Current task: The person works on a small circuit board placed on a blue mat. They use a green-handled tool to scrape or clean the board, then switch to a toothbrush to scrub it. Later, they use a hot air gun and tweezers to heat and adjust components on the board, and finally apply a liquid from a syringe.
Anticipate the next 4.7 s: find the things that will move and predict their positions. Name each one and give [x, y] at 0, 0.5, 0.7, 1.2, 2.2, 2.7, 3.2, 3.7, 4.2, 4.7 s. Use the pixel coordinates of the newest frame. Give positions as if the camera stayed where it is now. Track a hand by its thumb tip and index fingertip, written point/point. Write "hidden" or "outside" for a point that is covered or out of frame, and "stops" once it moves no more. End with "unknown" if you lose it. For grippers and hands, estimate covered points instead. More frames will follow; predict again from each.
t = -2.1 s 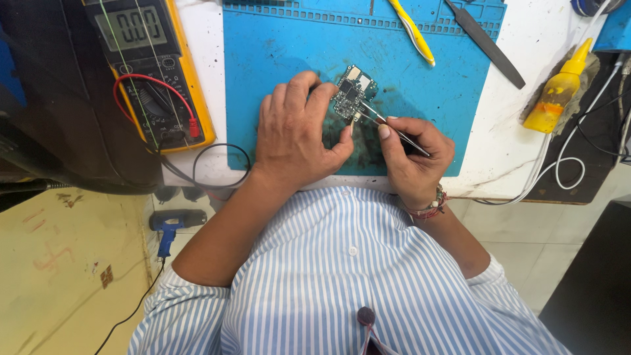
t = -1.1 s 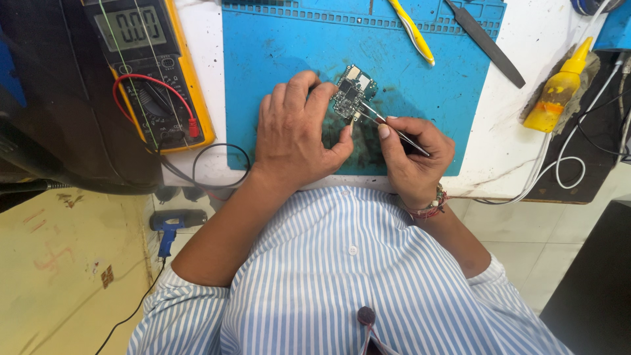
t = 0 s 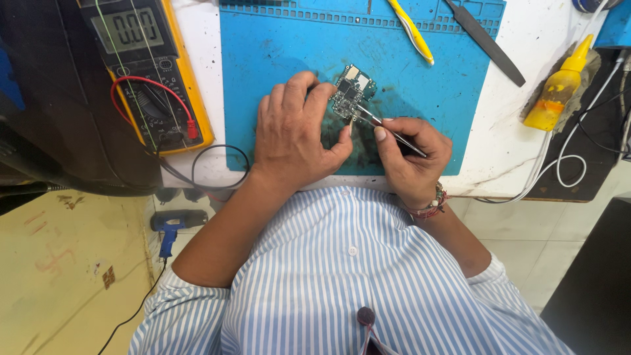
curved metal tweezers: [391, 132] [394, 132] [396, 131] [395, 131] [395, 130] [392, 135] [410, 133] [419, 116] [405, 117] [400, 111]
clear plastic syringe: hidden hidden hidden hidden hidden hidden outside outside [306, 100] [313, 103]
left hand: [345, 131]/[330, 87] [345, 130]/[329, 86] [345, 130]/[329, 86] [345, 130]/[330, 86] [344, 130]/[329, 86] [350, 127]/[341, 102] [296, 73]/[285, 41] [247, 8]/outside [303, 106]/[306, 77] [310, 111]/[317, 84]
right hand: [383, 128]/[387, 121] [385, 126]/[389, 121] [386, 126]/[390, 120] [386, 126]/[390, 121] [385, 125]/[389, 120] [384, 132]/[390, 124] [411, 130]/[414, 121] [411, 125]/[421, 102] [395, 120]/[401, 103] [394, 109]/[393, 97]

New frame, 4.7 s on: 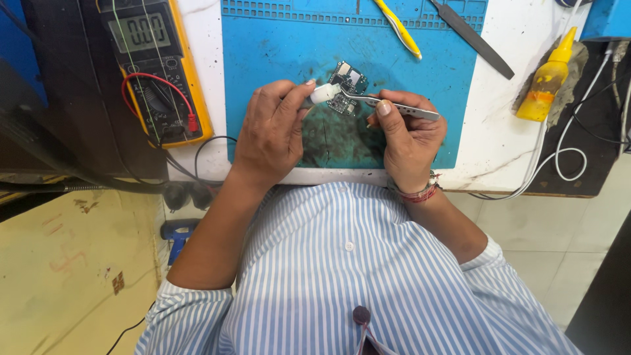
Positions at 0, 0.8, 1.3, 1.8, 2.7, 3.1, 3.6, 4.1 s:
curved metal tweezers: [391, 106] [392, 109] [391, 110] [397, 114] [383, 124] stops
clear plastic syringe: [306, 100] [307, 102] [307, 103] [298, 87] [256, 44] stops
left hand: [304, 109]/[310, 82] [300, 111]/[307, 85] [300, 114]/[306, 86] [297, 97]/[299, 72] [338, 119]/[327, 81] stops
right hand: [385, 105]/[384, 94] [385, 108]/[385, 98] [384, 110]/[383, 99] [390, 114]/[392, 102] [376, 121]/[378, 114] stops

